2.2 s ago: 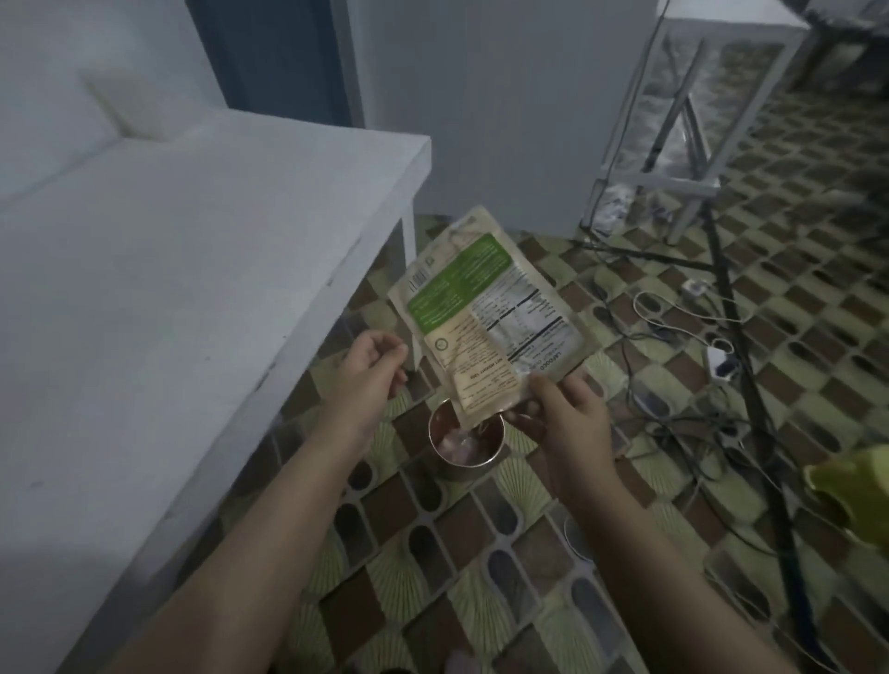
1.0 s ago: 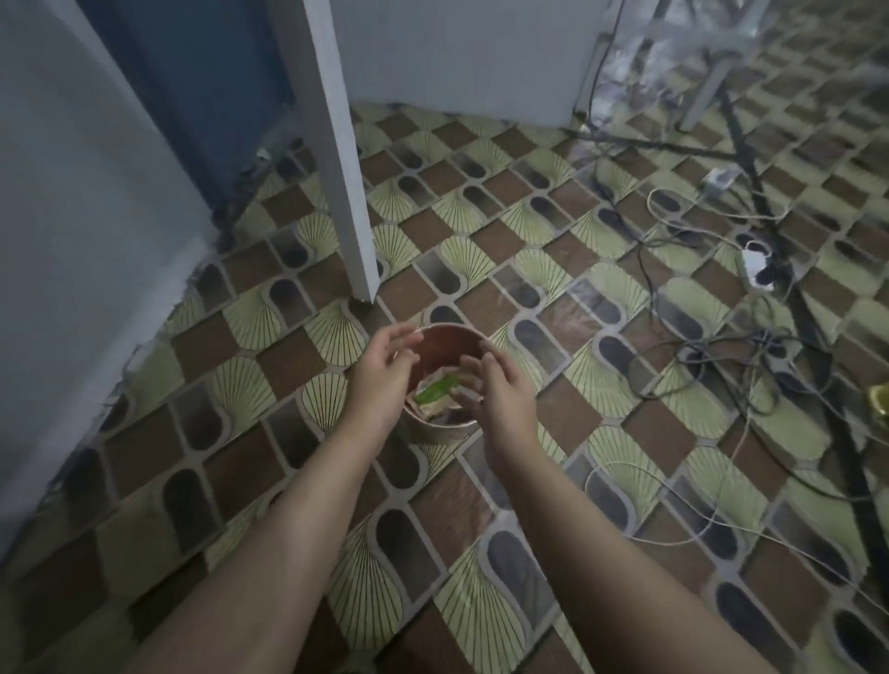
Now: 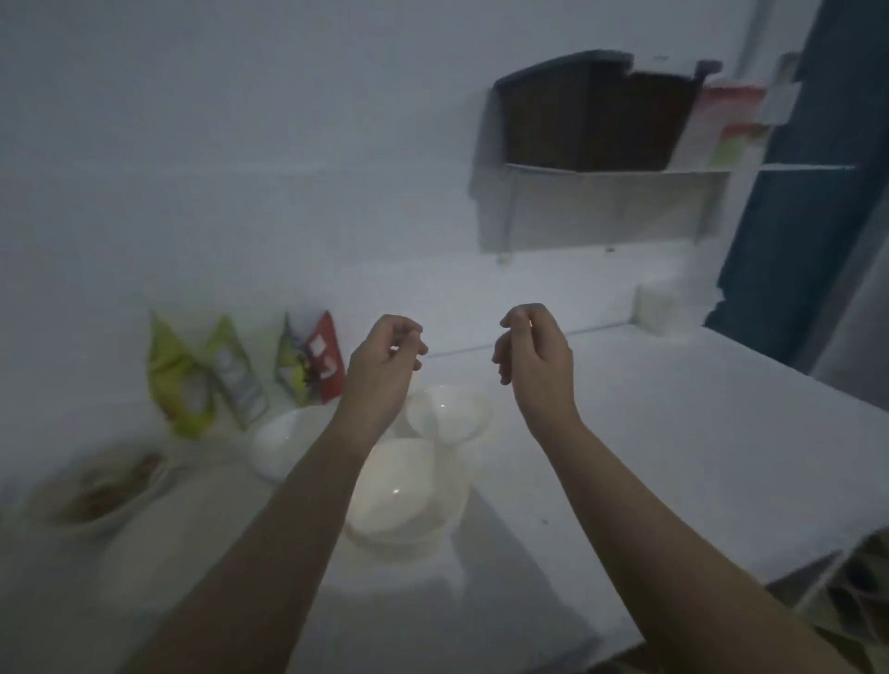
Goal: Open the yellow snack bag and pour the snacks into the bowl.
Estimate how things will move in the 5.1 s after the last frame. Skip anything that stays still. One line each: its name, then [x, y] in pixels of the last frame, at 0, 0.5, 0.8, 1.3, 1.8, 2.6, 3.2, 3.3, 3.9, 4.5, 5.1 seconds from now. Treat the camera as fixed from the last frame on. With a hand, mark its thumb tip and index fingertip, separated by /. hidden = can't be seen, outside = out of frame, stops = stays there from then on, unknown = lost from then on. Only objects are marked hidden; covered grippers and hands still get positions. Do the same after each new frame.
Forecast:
yellow Nabati snack bag: [181, 382] [181, 382] [194, 399] [179, 327] [437, 315] [634, 461] [634, 457] [631, 458] [627, 462] [621, 435] [651, 451]
left hand: [413, 334]/[424, 334] [210, 335]/[215, 331] [180, 343]/[152, 331] [142, 302]/[137, 306] [410, 285]/[405, 312] [682, 389]/[673, 422] [672, 396]/[671, 423] [668, 396]/[670, 424] [662, 403]/[658, 424] [669, 403]/[674, 422] [680, 405]/[664, 424]
right hand: [522, 316]/[505, 334] [339, 301]/[329, 313] [302, 298]/[291, 310] [289, 299]/[278, 312] [474, 300]/[460, 313] [708, 417]/[692, 433] [687, 402]/[700, 436] [683, 402]/[689, 436] [679, 421]/[679, 440] [691, 410]/[712, 438] [720, 394]/[729, 416]

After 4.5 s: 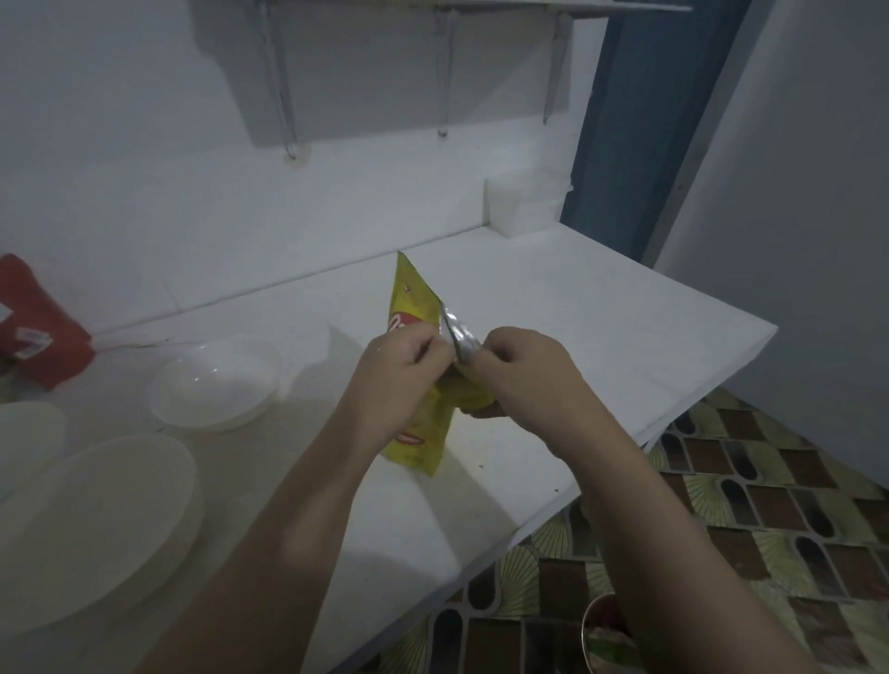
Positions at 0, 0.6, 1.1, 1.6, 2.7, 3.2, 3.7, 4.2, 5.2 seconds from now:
yellow Nabati snack bag: [431, 372] [470, 386] [463, 327] [469, 290] [271, 282] outside outside outside outside
left hand: [442, 342]/[435, 372] [454, 344]/[435, 372] [458, 319]/[429, 308] [388, 312]/[405, 330] [218, 263]/[251, 268] outside outside outside outside
right hand: [467, 348]/[494, 378] [506, 319]/[514, 347] [511, 310]/[518, 344] [529, 276]/[521, 312] [339, 256]/[360, 312] outside outside outside outside

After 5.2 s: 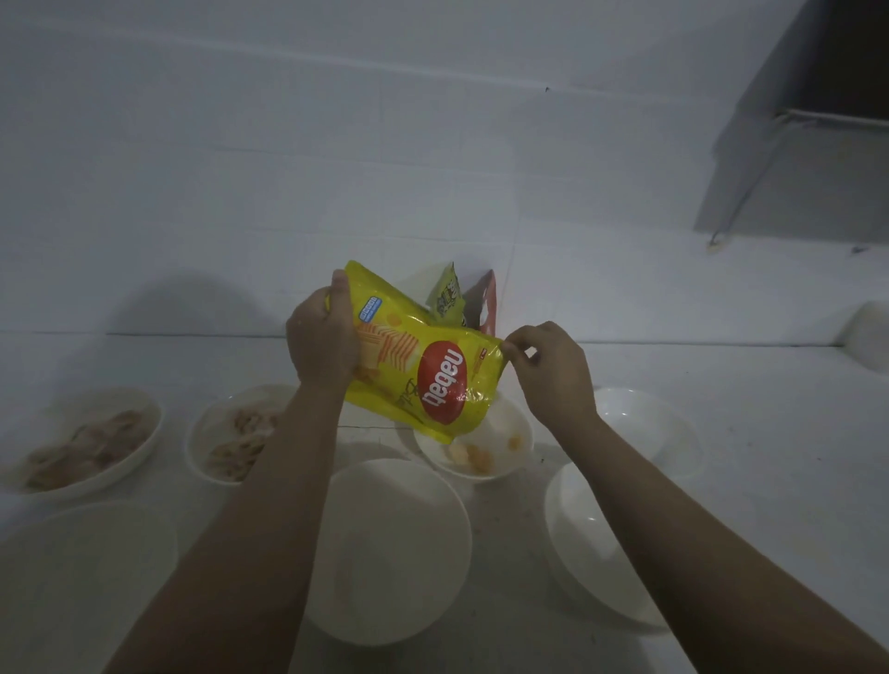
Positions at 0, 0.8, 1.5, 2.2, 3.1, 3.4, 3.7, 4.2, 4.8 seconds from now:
yellow Nabati snack bag: [414, 359] [396, 350] [433, 355] [612, 361] [632, 356] [637, 354] [647, 351] [693, 344] [707, 344]
left hand: [333, 269]/[346, 321] [297, 271]/[312, 324] [325, 302]/[361, 334] [550, 288]/[570, 311] [591, 269]/[592, 316] [598, 268]/[593, 319] [608, 268]/[605, 318] [686, 282]/[651, 311] [699, 328]/[694, 310]
right hand: [509, 340]/[507, 348] [492, 321]/[486, 330] [535, 298]/[520, 299] [712, 346]/[696, 348] [704, 358]/[693, 360] [711, 355]/[700, 354] [718, 353]/[704, 352] [730, 326]/[708, 328] [769, 348]/[744, 344]

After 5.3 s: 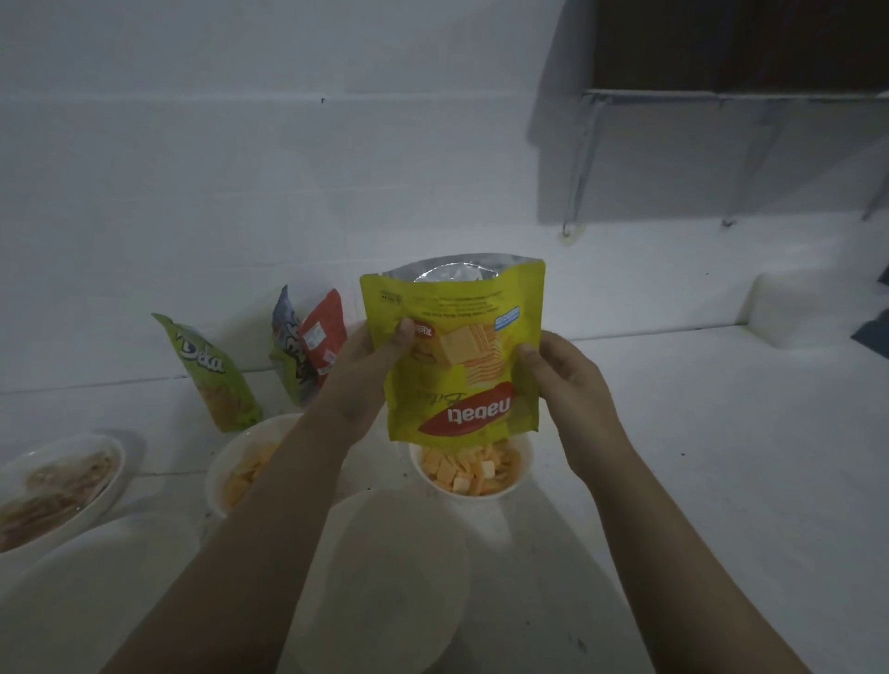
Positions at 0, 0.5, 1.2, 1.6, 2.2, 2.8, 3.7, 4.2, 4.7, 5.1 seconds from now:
yellow Nabati snack bag: [458, 354] [467, 369] [471, 374] [491, 352] [489, 357] [453, 357] [465, 345] outside hidden outside
left hand: [417, 322]/[438, 311] [420, 315]/[441, 319] [423, 318]/[442, 312] [453, 390]/[456, 367] [443, 296]/[454, 294] [408, 300]/[417, 302] [383, 330]/[391, 314] [745, 496]/[740, 515] outside outside
right hand: [526, 344]/[508, 338] [529, 325]/[510, 322] [512, 322]/[507, 320] [538, 300]/[529, 305] [527, 323]/[530, 316] [491, 407]/[491, 414] [567, 408]/[560, 396] outside unknown

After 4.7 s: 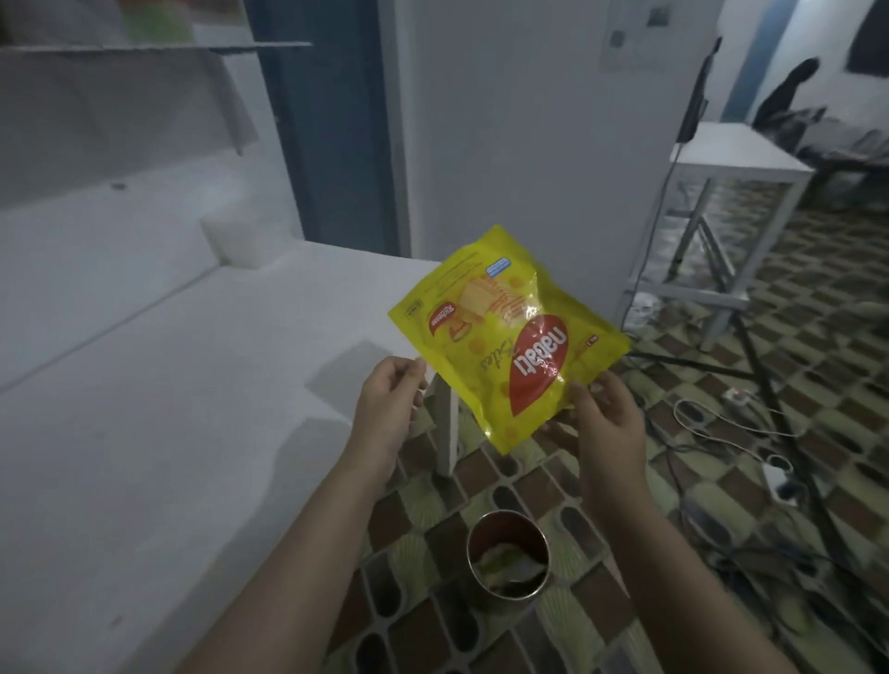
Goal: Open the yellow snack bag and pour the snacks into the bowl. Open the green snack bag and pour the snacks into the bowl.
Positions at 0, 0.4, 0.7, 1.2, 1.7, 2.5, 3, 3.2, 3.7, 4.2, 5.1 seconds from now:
yellow Nabati snack bag: [507, 333] [567, 384] [554, 474] [519, 553] [513, 530] hidden hidden hidden hidden hidden hidden
left hand: [420, 361]/[424, 380] [519, 376]/[520, 389] [518, 431]/[522, 443] [489, 532]/[491, 536] [501, 488]/[501, 478] outside unknown
right hand: [576, 383]/[567, 373] [612, 406]/[602, 393] [587, 480]/[578, 468] [539, 555]/[535, 554] [539, 487]/[528, 486] [84, 338]/[61, 376] unknown

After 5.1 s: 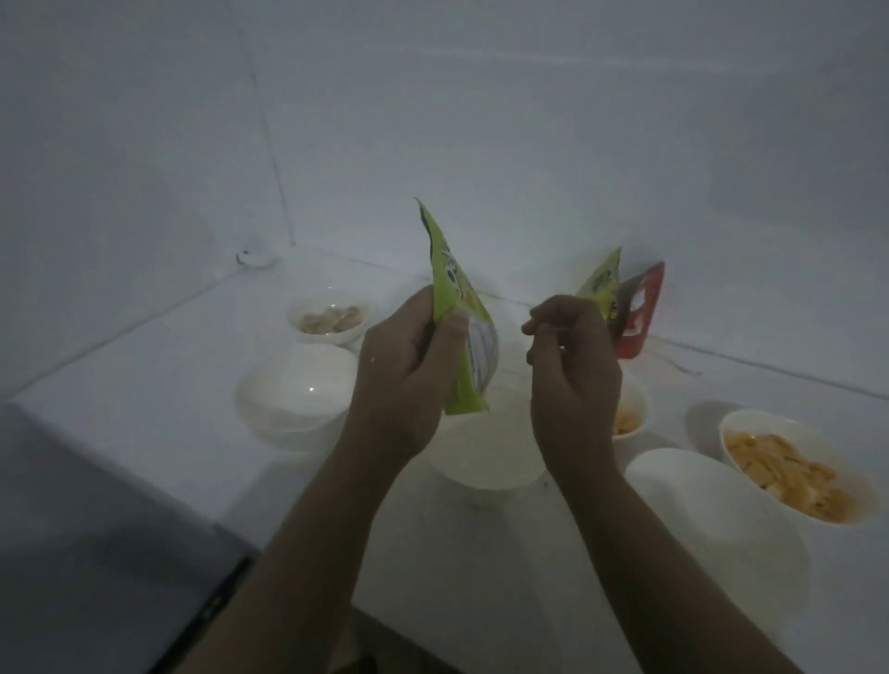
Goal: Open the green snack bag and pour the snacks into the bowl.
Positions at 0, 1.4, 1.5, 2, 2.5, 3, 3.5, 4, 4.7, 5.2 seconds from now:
green Deka snack bag: [457, 317] [202, 311] [209, 332] [216, 343] [227, 336] [229, 331] [232, 286] [254, 285] [256, 294] [278, 317]
left hand: [454, 304]/[460, 331] [182, 259]/[165, 272] [202, 274]/[178, 288] [208, 276]/[203, 295] [211, 282]/[188, 291] [196, 310]/[178, 305] [171, 234]/[178, 250] [231, 270]/[235, 277] [234, 259]/[241, 267] [244, 266]/[242, 280]
right hand: [546, 335]/[536, 317] [237, 289]/[220, 276] [233, 296]/[225, 286] [214, 277]/[205, 293] [226, 290]/[223, 310] [201, 296]/[217, 310] [207, 284]/[204, 289] [174, 248]/[175, 258] [190, 254]/[206, 288] [264, 278]/[263, 268]

